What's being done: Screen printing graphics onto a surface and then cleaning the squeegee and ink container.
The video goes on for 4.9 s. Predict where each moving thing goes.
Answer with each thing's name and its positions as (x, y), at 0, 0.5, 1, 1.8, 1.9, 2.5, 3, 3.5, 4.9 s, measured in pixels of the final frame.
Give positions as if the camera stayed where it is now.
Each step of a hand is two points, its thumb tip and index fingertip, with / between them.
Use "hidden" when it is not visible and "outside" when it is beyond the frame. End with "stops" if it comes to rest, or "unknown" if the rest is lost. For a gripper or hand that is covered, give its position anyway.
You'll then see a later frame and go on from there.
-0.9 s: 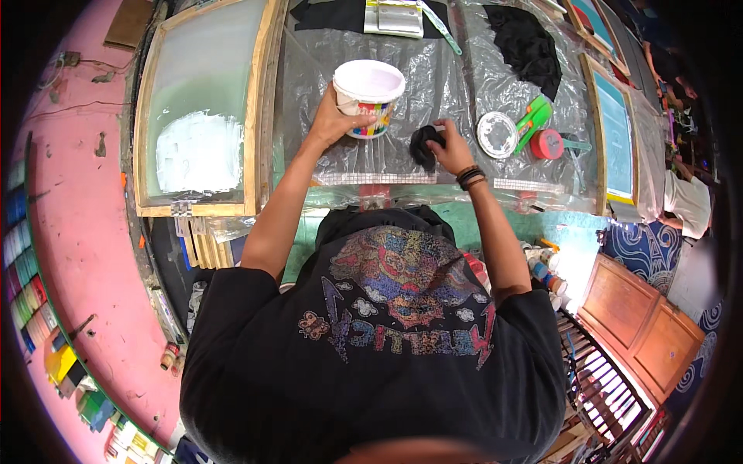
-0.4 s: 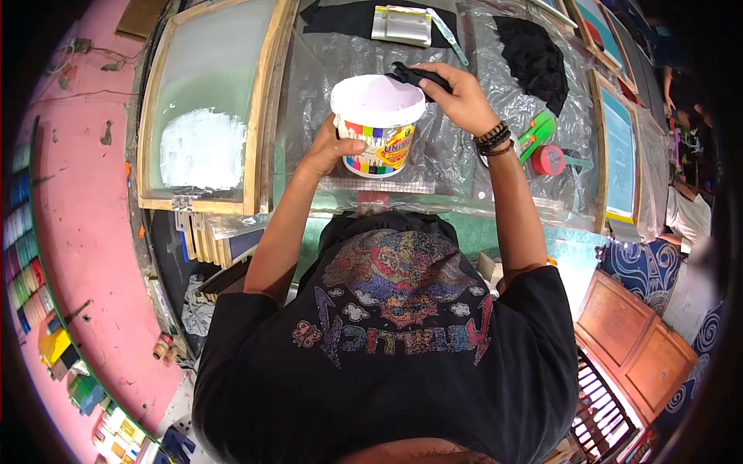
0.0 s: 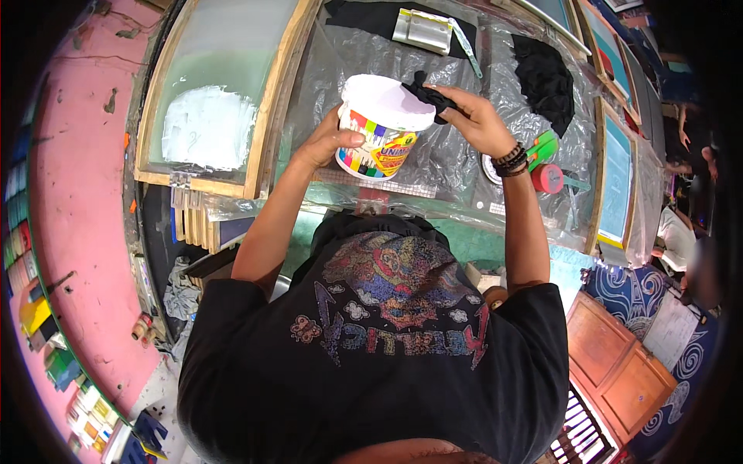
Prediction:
white ink tub with colorful label: (382, 128) (376, 132) (382, 126) (386, 109) (383, 109) (387, 104) (387, 111) (401, 114) (413, 121)
small black rag: (430, 96) (425, 114) (434, 112) (441, 122) (437, 123) (422, 115) (426, 112) (435, 127) (444, 130)
left hand: (360, 138)/(369, 106) (360, 140)/(367, 111) (384, 147)/(365, 98) (397, 145)/(361, 83) (397, 144)/(361, 81) (398, 133)/(358, 91) (388, 140)/(376, 88) (407, 141)/(381, 94) (412, 145)/(398, 99)
right hand: (442, 112)/(428, 87) (437, 126)/(429, 111) (442, 127)/(438, 113) (443, 133)/(440, 120) (440, 134)/(438, 121) (424, 123)/(425, 111) (430, 123)/(428, 112) (437, 136)/(435, 126) (447, 139)/(446, 130)

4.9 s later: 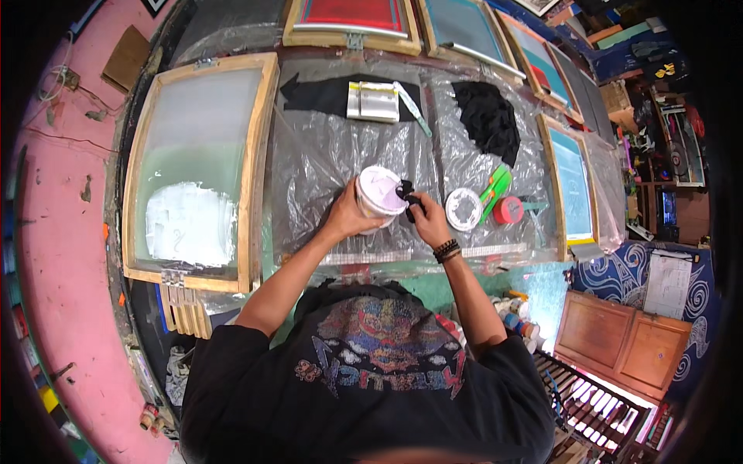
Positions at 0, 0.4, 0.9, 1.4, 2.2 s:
white ink tub with colorful label: (380, 196) (378, 193) (372, 197) (389, 201) (353, 182)
small black rag: (407, 197) (408, 200) (406, 196) (418, 199) (452, 195)
left hand: (383, 219)/(362, 177) (389, 216)/(362, 178) (371, 225)/(360, 183) (390, 223)/(373, 182) (371, 207)/(331, 176)
right hand: (412, 206)/(410, 197) (410, 207)/(407, 198) (409, 202)/(405, 192) (422, 209)/(418, 198) (472, 203)/(461, 192)

